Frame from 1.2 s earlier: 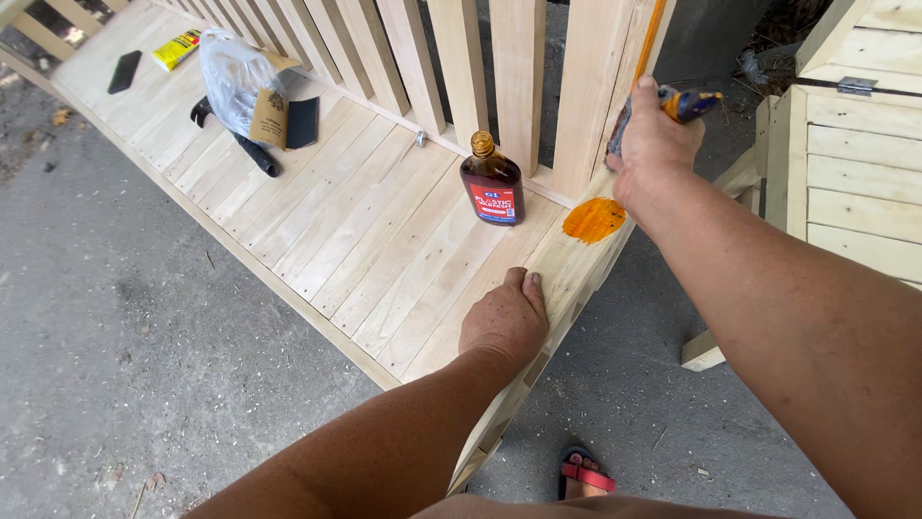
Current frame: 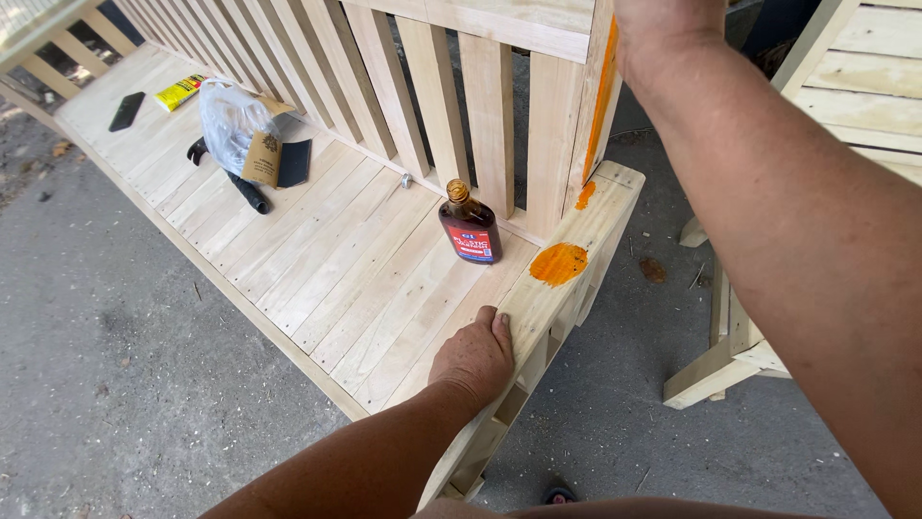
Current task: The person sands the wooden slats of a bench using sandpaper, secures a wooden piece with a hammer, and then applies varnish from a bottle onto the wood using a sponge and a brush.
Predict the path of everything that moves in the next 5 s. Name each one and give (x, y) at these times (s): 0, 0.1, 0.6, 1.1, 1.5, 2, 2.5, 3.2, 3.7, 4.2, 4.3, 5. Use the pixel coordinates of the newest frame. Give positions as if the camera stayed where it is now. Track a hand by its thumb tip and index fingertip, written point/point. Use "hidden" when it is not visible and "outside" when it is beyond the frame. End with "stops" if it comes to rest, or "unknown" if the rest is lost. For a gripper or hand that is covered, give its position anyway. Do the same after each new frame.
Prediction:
blue-handled brush with gray sponge cloth: (624, 24) (626, 5) outside outside outside (642, 29) (644, 83) (670, 93) (662, 124) (640, 80) (643, 75) outside
left hand: (504, 313)/(496, 324) (504, 308)/(496, 318) (500, 306)/(491, 321) (490, 297)/(487, 296) (509, 309)/(501, 277) (506, 316)/(487, 293) (509, 317)/(490, 291) (504, 312)/(491, 293) stops

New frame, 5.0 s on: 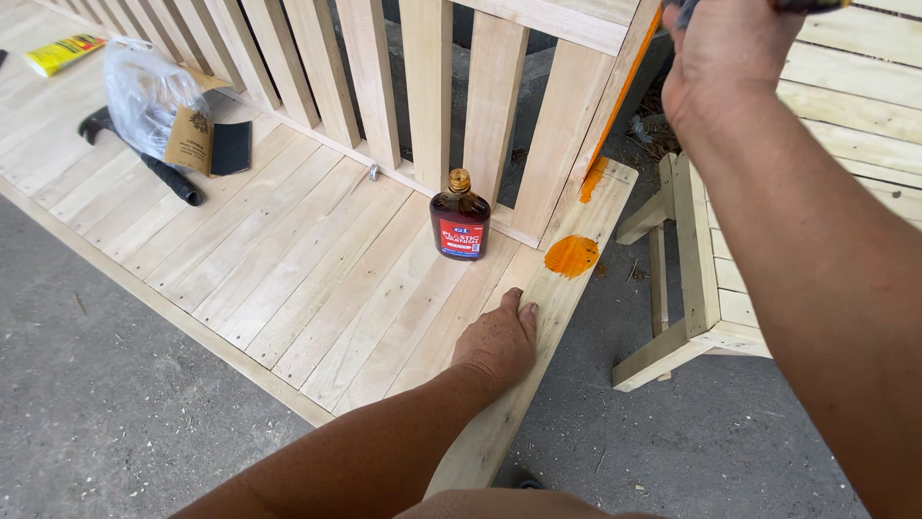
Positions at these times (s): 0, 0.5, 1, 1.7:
blue-handled brush with gray sponge cloth: (749, 6) (705, 25) (625, 73) (604, 205)
left hand: (530, 305)/(512, 294) (532, 297)/(514, 291) (536, 290)/(520, 287) (522, 318)/(508, 338)
right hand: outside outside (637, 60)/(610, 27) (592, 226)/(574, 191)

